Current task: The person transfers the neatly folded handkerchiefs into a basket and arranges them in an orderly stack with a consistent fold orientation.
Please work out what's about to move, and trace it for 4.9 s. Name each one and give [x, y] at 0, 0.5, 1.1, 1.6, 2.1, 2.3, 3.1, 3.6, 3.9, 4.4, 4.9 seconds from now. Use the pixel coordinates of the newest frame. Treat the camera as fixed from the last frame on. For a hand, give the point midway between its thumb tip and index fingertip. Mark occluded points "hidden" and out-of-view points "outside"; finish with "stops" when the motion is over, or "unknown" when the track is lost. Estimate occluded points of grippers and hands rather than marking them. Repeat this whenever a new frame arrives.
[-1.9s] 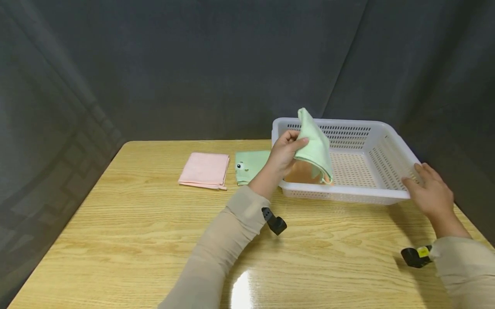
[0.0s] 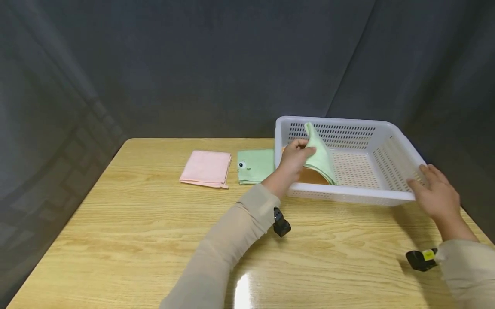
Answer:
plain light green handkerchief: [319, 156] [314, 159] [312, 161] [308, 164] stops
left hand: [319, 146] [315, 150] [305, 151] [299, 146] [300, 144] [301, 144] [301, 146] [285, 146] [276, 145] [254, 148] [229, 153]

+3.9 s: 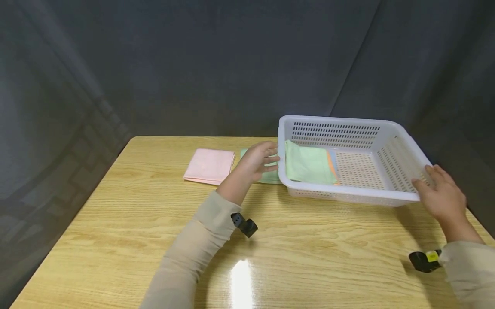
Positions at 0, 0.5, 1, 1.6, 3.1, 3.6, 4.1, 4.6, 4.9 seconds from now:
left hand: [279, 144] [257, 146] [233, 152] [211, 153] [192, 161] [190, 168] [194, 171] [191, 171] [198, 164]

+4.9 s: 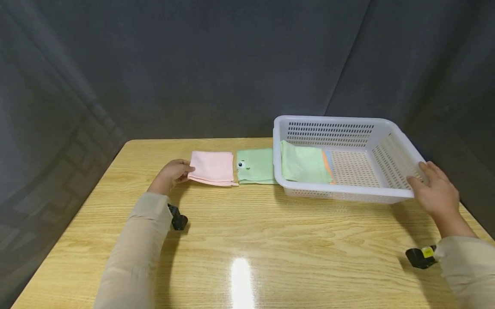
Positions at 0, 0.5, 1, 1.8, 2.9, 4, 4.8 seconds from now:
pink handkerchief: [212, 168] [212, 164] [208, 160] [209, 152] [225, 141] [241, 137] [253, 133]
left hand: [193, 167] [194, 160] [193, 155] [195, 145] [212, 136] [228, 133] [238, 129]

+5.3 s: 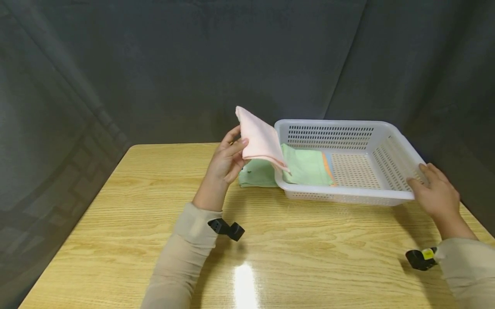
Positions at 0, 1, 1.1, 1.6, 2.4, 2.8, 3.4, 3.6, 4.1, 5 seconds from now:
pink handkerchief: [261, 140] [276, 140] [276, 141] [286, 143] [299, 147] [306, 148] [315, 150] [319, 150] [314, 156] [308, 163]
left hand: [248, 132] [264, 132] [266, 132] [277, 134] [291, 138] [297, 139] [308, 140] [312, 140] [312, 146] [295, 152]

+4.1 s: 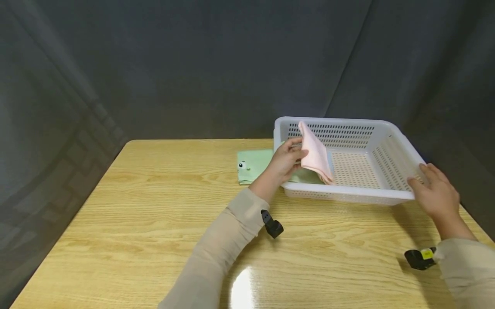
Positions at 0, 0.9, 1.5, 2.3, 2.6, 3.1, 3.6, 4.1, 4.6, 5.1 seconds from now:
pink handkerchief: [314, 154] [308, 161] stops
left hand: [312, 144] [295, 150] [294, 154] [266, 157] [259, 159] [245, 161] [237, 169] [239, 172] [245, 169] [246, 168]

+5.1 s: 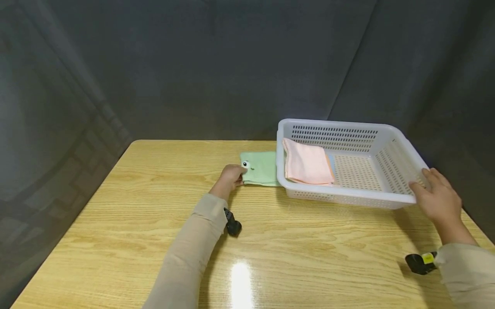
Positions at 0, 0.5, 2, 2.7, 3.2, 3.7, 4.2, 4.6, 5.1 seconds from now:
green handkerchief with cartoon eye: [260, 168] [261, 166] [260, 158] [252, 145] [257, 130] [271, 124] [290, 133] [300, 136] [308, 141]
left hand: [249, 169] [251, 163] [250, 152] [242, 138] [246, 123] [257, 120] [279, 125] [290, 128] [300, 132]

